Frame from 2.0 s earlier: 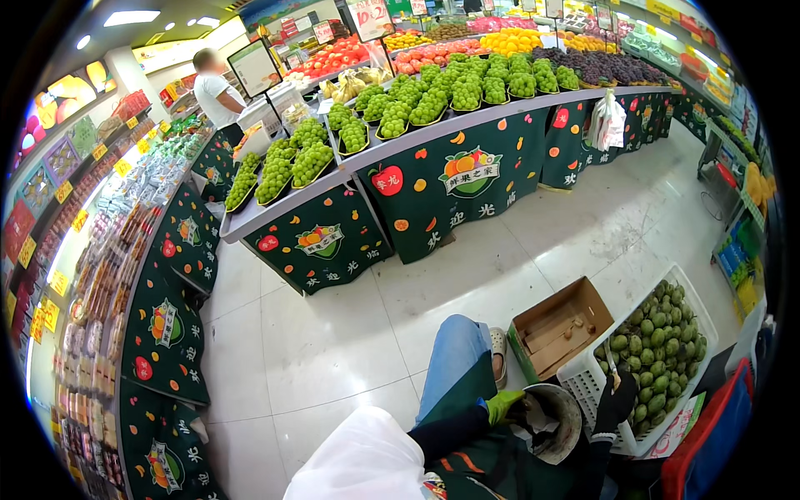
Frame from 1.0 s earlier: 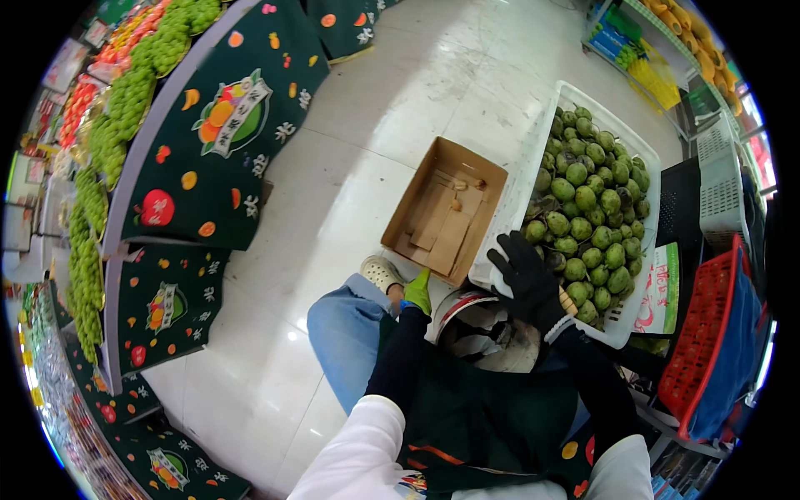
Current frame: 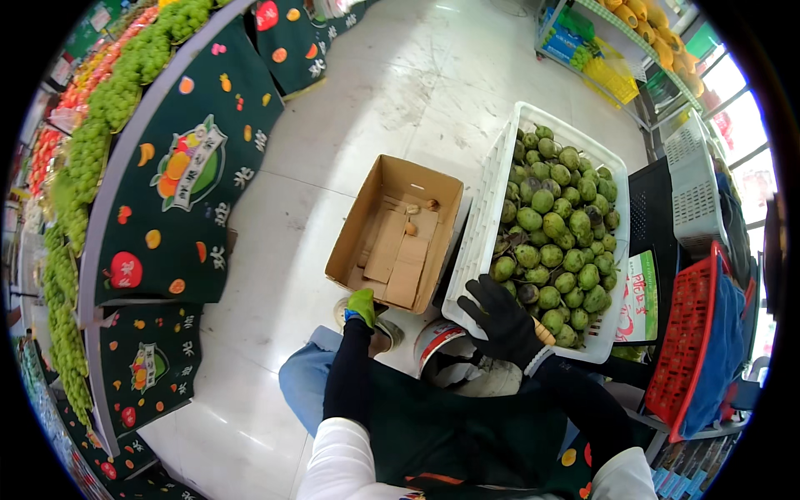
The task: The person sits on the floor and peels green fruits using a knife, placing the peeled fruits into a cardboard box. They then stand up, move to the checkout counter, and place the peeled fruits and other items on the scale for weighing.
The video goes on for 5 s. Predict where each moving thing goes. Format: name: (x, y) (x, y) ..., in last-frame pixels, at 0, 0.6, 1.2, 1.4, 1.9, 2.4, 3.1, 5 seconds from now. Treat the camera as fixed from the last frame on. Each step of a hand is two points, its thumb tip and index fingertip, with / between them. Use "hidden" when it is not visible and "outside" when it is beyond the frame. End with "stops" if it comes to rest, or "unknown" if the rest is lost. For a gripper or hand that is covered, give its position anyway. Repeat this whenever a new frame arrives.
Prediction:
brown cardboard box: (395, 234) (304, 316) (388, 419) (405, 427) (411, 424) (409, 420) (423, 423) (367, 254)
knife with wooden handle: (539, 329) (539, 329) hidden hidden hidden hidden hidden (521, 318)
left hand: (383, 305)/(373, 298) (272, 421)/(270, 388) (324, 496)/(307, 478) (320, 491)/(310, 479) (306, 486)/(315, 473) (313, 482)/(314, 471) (315, 490)/(309, 468) (381, 343)/(364, 335)
right hand: (476, 327)/(467, 301) (477, 327)/(501, 293) (571, 284)/(593, 238) (561, 306)/(566, 258) (561, 304)/(567, 260) (559, 303)/(566, 259) (573, 313)/(578, 268) (539, 322)/(538, 306)

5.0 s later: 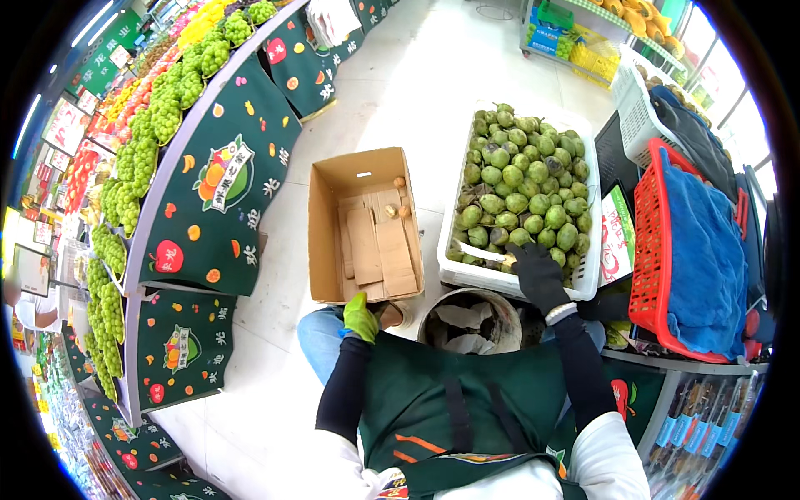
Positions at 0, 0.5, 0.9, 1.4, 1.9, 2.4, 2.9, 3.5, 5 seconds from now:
brown cardboard box: (365, 226) (393, 239) (404, 238) (411, 235) (406, 242) stops
knife with wooden handle: (490, 255) (523, 268) (521, 241) (510, 247) (472, 305) (460, 344) (466, 347) (471, 342) (469, 330)
round green fruit: hidden hidden hidden hidden (464, 318) (454, 336) (460, 340) (457, 343) (466, 337)
left hand: (384, 306)/(369, 299) (399, 308)/(387, 301) (405, 306)/(395, 295) (411, 282)/(413, 289) (453, 306)/(477, 296) (422, 318)/(466, 309) (465, 322)/(480, 320) (467, 318)/(472, 338) (461, 317)/(475, 320)
right hand: (516, 265)/(513, 250) (544, 280)/(543, 258) (524, 262)/(535, 250) (520, 268)/(528, 250) (460, 332)/(471, 310) (471, 360)/(474, 357) (469, 361)/(476, 358) (477, 352)/(485, 348) (476, 354)/(476, 354)

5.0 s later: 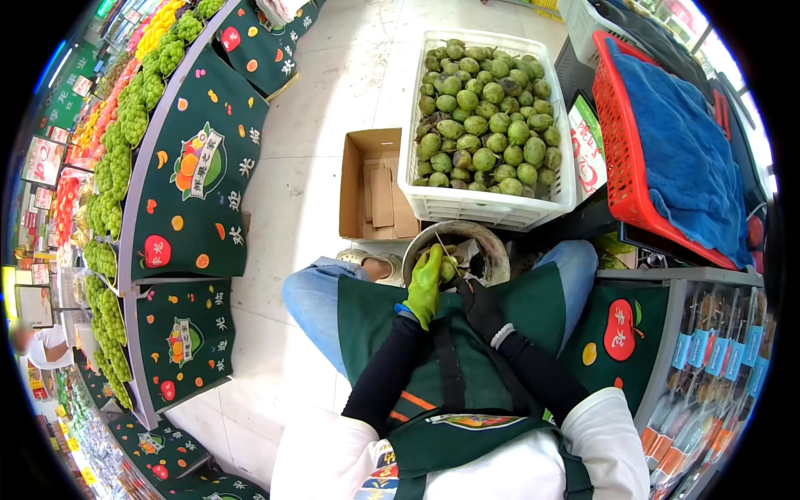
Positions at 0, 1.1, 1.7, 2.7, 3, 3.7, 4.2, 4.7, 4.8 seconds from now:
knife with wooden handle: (450, 262) (456, 281) (466, 286) (454, 261) (443, 273) (456, 284) (470, 266) (459, 266) (468, 250)
round green fruit: (446, 269) (435, 283) (438, 276) (437, 271) (433, 275) (440, 284) (434, 280) (436, 169) hidden
left hand: (437, 247)/(454, 250) (434, 252)/(460, 275) (427, 251)/(451, 259) (425, 247)/(447, 253) (416, 245)/(447, 258) (434, 255)/(461, 273) (428, 254)/(443, 262) (423, 160)/(441, 160) (397, 201)/(420, 198)
right hand: (461, 286)/(463, 287) (458, 292)/(466, 291) (467, 293)/(471, 291) (460, 286)/(456, 288) (461, 289)/(467, 289) (458, 292)/(456, 293) (476, 275)/(466, 294) (460, 289)/(463, 289) (467, 278)/(473, 269)

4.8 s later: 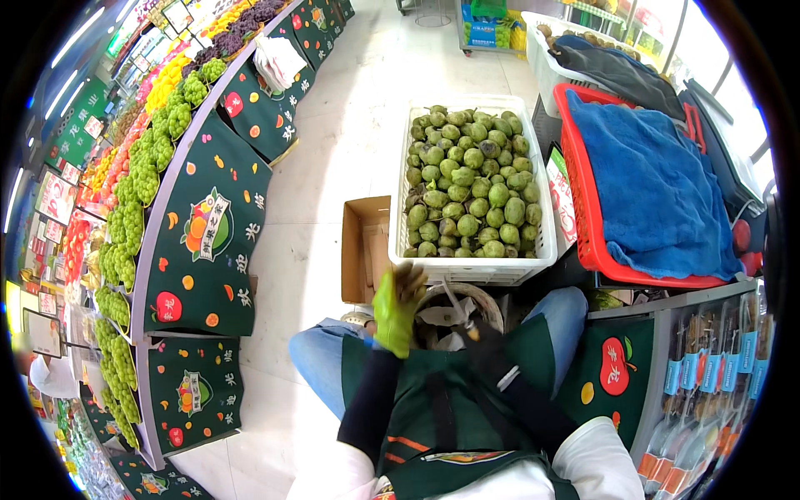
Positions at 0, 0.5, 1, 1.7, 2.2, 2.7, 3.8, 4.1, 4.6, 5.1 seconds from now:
knife with wooden handle: (459, 310) (464, 205) (461, 294) (429, 343) (436, 344) (443, 339) (437, 346) (437, 343) (444, 328) (440, 349)
round green fruit: hidden hidden (445, 323) (422, 335) (425, 337) (429, 335) (434, 335) (436, 338) (437, 333) (436, 341)
left hand: (389, 271)/(411, 267) (415, 323)/(433, 322) (424, 308)/(445, 294) (387, 316)/(436, 313) (395, 316)/(442, 324) (405, 309)/(439, 324) (415, 311)/(449, 317) (422, 315)/(450, 327) (418, 311)/(443, 312) (420, 314)/(451, 326)
right hand: (460, 336)/(465, 327) (484, 225)/(478, 204) (452, 319)/(456, 305) (448, 358)/(455, 356) (446, 358)/(453, 358) (447, 354)/(454, 346) (457, 355)/(465, 350) (449, 353)/(458, 350) (452, 343)/(450, 348) (450, 356)/(456, 351)

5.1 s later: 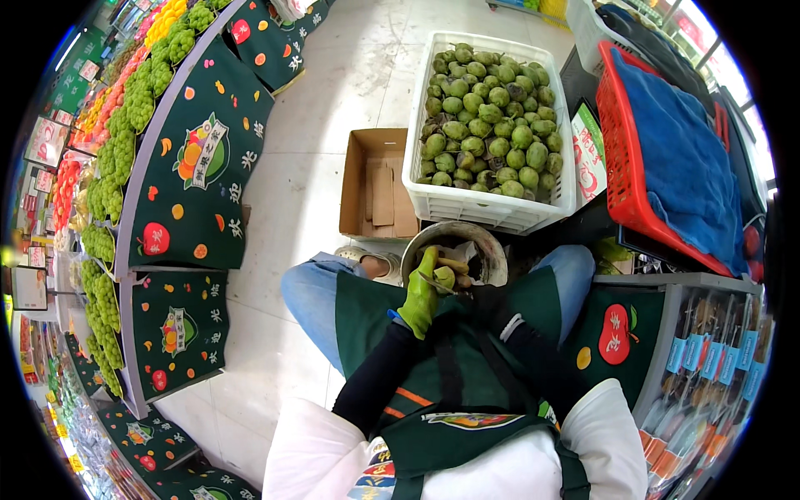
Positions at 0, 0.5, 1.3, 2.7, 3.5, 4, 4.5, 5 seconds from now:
knife with wooden handle: (444, 289) (444, 288) (449, 256) (440, 281) (446, 262) (434, 277) stops
left hand: (429, 247)/(460, 264) (427, 247)/(448, 251) (439, 253)/(452, 261) (434, 251)/(455, 251) (430, 248)/(450, 247) (427, 242)/(458, 249) (428, 258)/(453, 266) (413, 244)/(455, 255)
right hand: (454, 297)/(460, 293) (452, 295)/(452, 298) (455, 288)/(452, 282) (457, 297)/(468, 296) (462, 280)/(463, 281) (452, 289)/(456, 294) (452, 292)/(466, 290) (452, 296)/(459, 304)

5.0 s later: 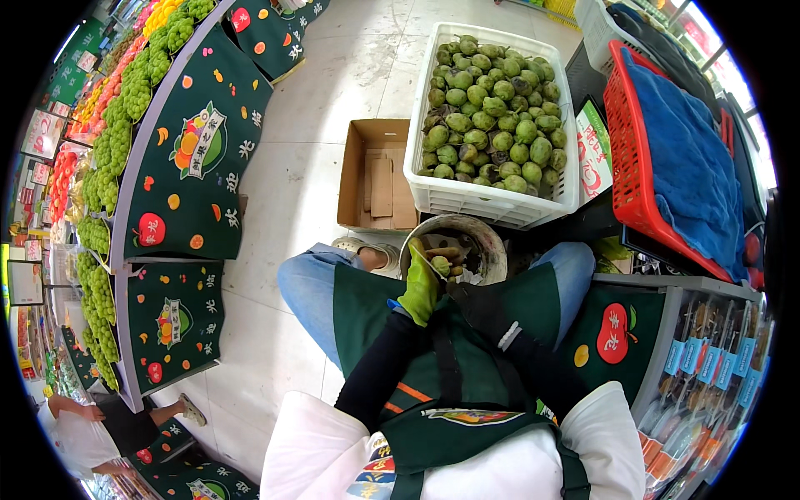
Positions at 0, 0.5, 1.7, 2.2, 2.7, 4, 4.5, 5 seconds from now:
knife with wooden handle: (435, 271) (441, 280) (435, 271) (435, 270) (439, 263) (435, 272) (448, 257) (438, 275)
left hand: (414, 237)/(456, 250) (408, 245)/(447, 254) (428, 246)/(452, 253) (425, 245)/(447, 258) (429, 246)/(447, 247) (408, 232)/(442, 259) (410, 234)/(444, 257) (417, 237)/(443, 247)
right hand: (453, 291)/(459, 299) (447, 290)/(456, 289) (455, 288)/(457, 284) (446, 286)/(453, 284) (455, 284)/(460, 292) (447, 282)/(447, 289) (464, 279)/(466, 285) (452, 288)/(455, 289)

